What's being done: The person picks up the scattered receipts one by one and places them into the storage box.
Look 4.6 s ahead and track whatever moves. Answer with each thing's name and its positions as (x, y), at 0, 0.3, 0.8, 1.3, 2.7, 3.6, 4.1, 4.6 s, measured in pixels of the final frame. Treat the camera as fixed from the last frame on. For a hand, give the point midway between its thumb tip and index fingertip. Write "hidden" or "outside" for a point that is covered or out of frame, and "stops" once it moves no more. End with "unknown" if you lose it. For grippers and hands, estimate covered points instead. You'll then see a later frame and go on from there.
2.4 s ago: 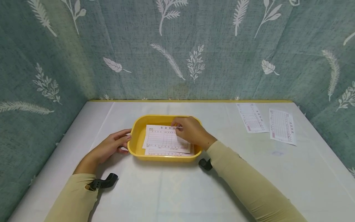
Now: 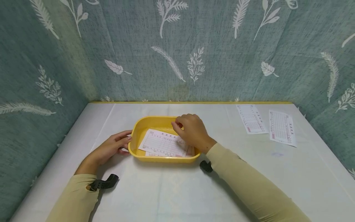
right hand: (170, 126) (175, 122) (186, 130) (200, 135) (226, 125) (249, 124) (256, 124) (256, 124)

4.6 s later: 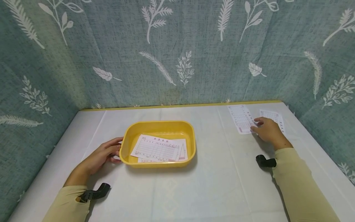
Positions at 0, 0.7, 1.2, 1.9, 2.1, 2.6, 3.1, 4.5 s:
white receipt with red print: (242, 119) (243, 118) (242, 119) (242, 118) (241, 118) (241, 116) (240, 115) (233, 110)
right hand: (247, 124) (248, 124) (246, 125) (246, 125) (246, 125) (245, 125) (245, 126) (241, 116)

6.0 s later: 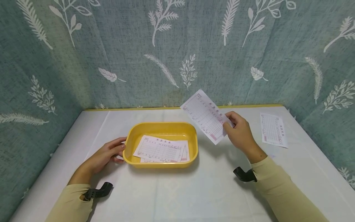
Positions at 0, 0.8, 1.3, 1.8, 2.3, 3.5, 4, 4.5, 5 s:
white receipt with red print: (206, 116) (195, 119) (184, 119) (174, 122) (170, 131) (170, 141) (169, 145) stops
right hand: (218, 120) (207, 123) (196, 123) (188, 125) (184, 130) (181, 139) (180, 142) stops

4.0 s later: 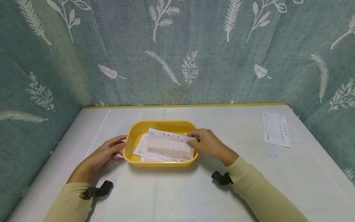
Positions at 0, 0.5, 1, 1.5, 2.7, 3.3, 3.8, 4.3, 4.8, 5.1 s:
right hand: (181, 141) (182, 141) (182, 141) (182, 141) (183, 142) (183, 140) (186, 136) (194, 130) (205, 125) (213, 123)

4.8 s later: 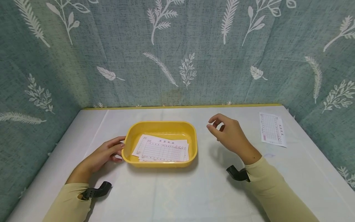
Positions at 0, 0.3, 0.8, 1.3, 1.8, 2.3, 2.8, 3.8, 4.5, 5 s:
right hand: (203, 126) (210, 124) (221, 121) (228, 122) (238, 122) (251, 123) (261, 126) (274, 132) stops

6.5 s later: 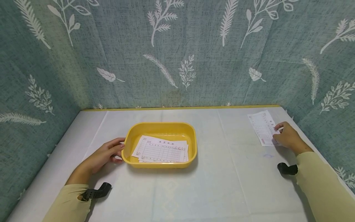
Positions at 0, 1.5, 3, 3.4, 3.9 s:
white receipt with red print: (265, 128) (245, 125) (214, 126) (203, 129) (192, 131)
right hand: (271, 132) (252, 123) (223, 122) (214, 124) (203, 126)

